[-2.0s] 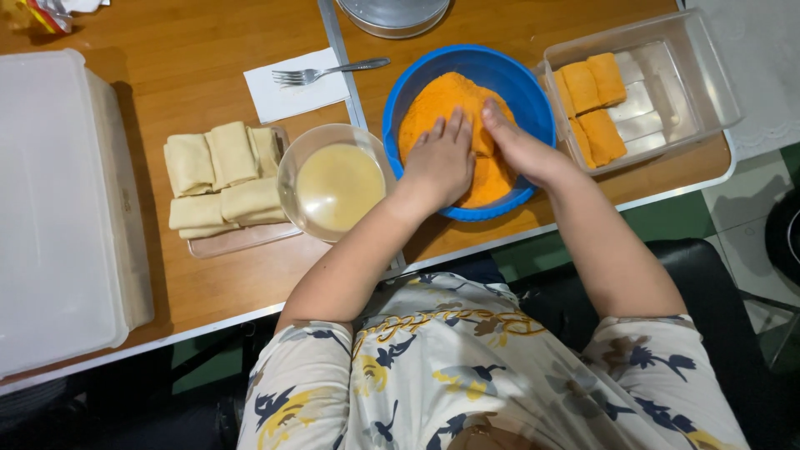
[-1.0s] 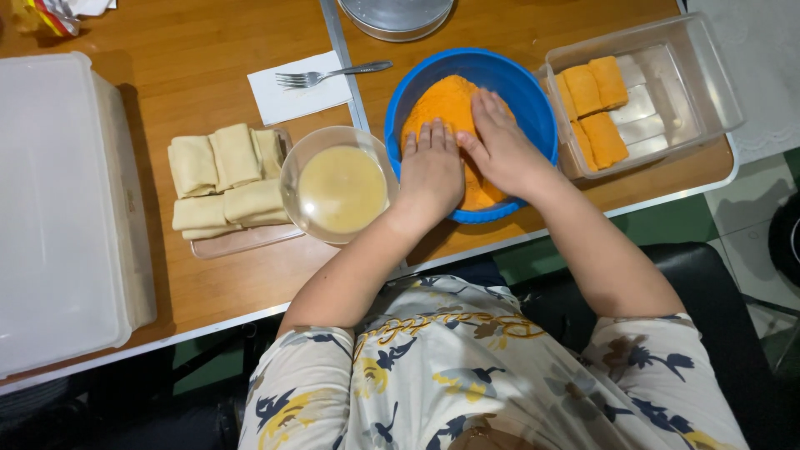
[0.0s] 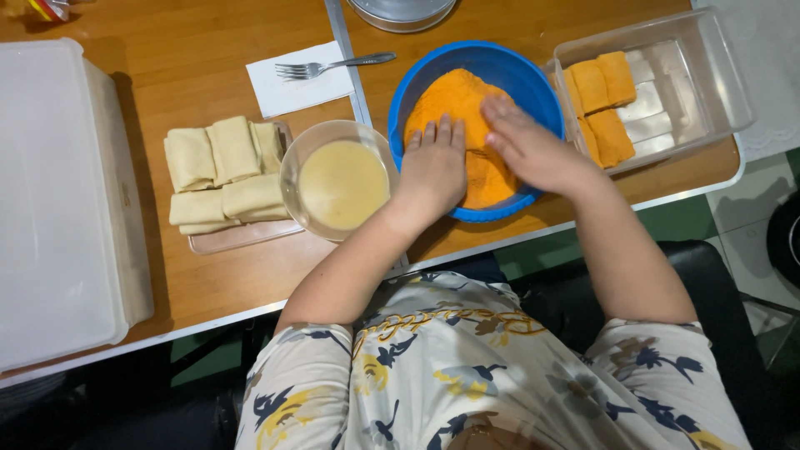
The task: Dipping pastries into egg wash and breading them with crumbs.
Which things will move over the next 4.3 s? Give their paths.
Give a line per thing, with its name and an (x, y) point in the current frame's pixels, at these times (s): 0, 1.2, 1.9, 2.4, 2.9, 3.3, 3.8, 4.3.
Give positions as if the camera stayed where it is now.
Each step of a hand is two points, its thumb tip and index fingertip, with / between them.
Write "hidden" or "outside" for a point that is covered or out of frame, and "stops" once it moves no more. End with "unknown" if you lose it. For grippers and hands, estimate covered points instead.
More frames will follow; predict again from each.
left hand: (455, 155)/(453, 119) (463, 148)/(482, 123) (464, 166)/(464, 120) (496, 169)/(482, 133) (497, 171)/(482, 132) (496, 172)/(483, 132) (488, 157)/(455, 108) (486, 158)/(470, 110)
right hand: (488, 143)/(483, 109) (478, 176)/(468, 171) (477, 172)/(473, 125) (469, 78)/(463, 82) (475, 71)/(466, 76) (474, 76)/(464, 85) (508, 86)/(508, 80) (529, 103)/(509, 102)

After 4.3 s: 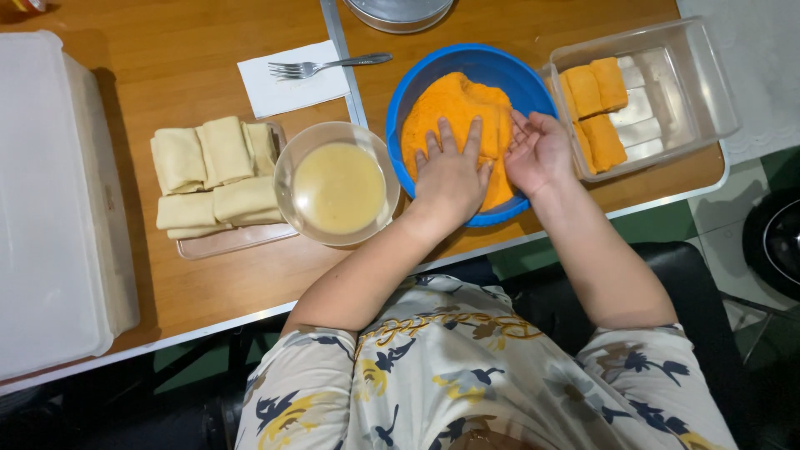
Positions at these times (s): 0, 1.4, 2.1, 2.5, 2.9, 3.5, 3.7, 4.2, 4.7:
left hand: (490, 165)/(474, 118) (487, 165)/(464, 119) (476, 165)/(454, 120) (487, 166)/(454, 122) (483, 167)/(457, 122) (483, 173)/(456, 120) (479, 177)/(451, 110) (478, 170)/(450, 111) (478, 170)/(451, 114)
right hand: (533, 111)/(513, 109) (494, 121)/(504, 87) (475, 147)/(472, 110) (479, 107)/(477, 99) (476, 97)/(474, 110) (497, 143)/(491, 117) (501, 145)/(497, 112) (492, 136)/(493, 105) (495, 137)/(494, 108)

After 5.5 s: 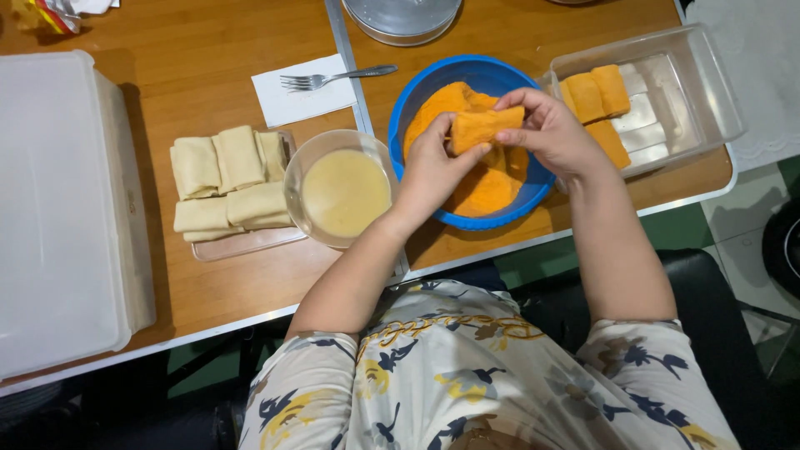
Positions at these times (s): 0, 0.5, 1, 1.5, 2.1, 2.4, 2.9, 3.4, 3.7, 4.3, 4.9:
breadcrumb-coated pastry roll: (486, 129) (485, 133) (505, 134) (503, 137) (506, 122) (497, 119) (474, 123) (477, 127) (484, 125) (497, 112) (667, 85)
left hand: (487, 146)/(472, 122) (482, 153)/(471, 117) (492, 152)/(487, 110) (452, 147)/(464, 102) (464, 144)/(465, 143) (459, 109)/(500, 135) (447, 95)/(485, 102) (442, 95)/(486, 99) (444, 93)/(492, 98) (456, 107)/(485, 106) (452, 118)/(473, 114)
right hand: (502, 133)/(500, 107) (488, 165)/(476, 135) (500, 153)/(499, 124) (494, 156)/(492, 126) (496, 143)/(500, 114) (513, 131)/(505, 109) (510, 152)/(498, 118) (483, 128)/(475, 119) (484, 129)/(476, 114) (489, 121)/(493, 103) (666, 86)/(656, 73)

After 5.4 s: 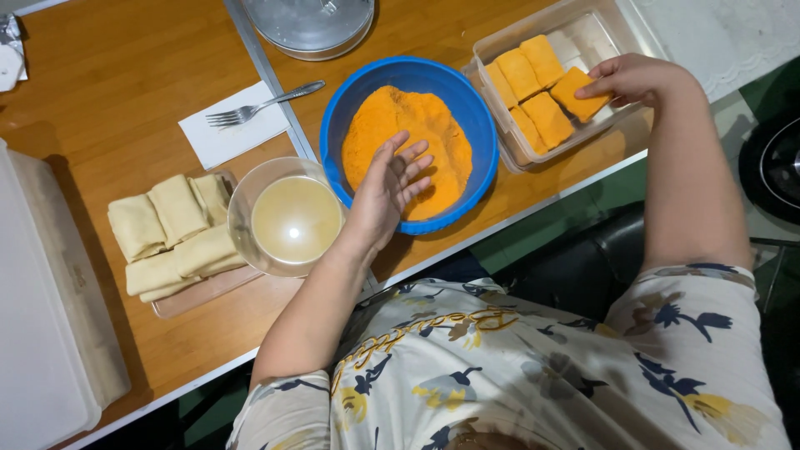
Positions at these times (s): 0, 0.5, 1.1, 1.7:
breadcrumb-coated pastry roll: (580, 94) (570, 103) (561, 107) (561, 107)
left hand: (383, 144)/(407, 133) (383, 147)/(404, 136) (384, 148)/(405, 136) (397, 157)/(401, 144)
right hand: (580, 96)/(585, 89) (570, 105)/(578, 101) (572, 102)/(572, 85) (424, 133)/(426, 126)

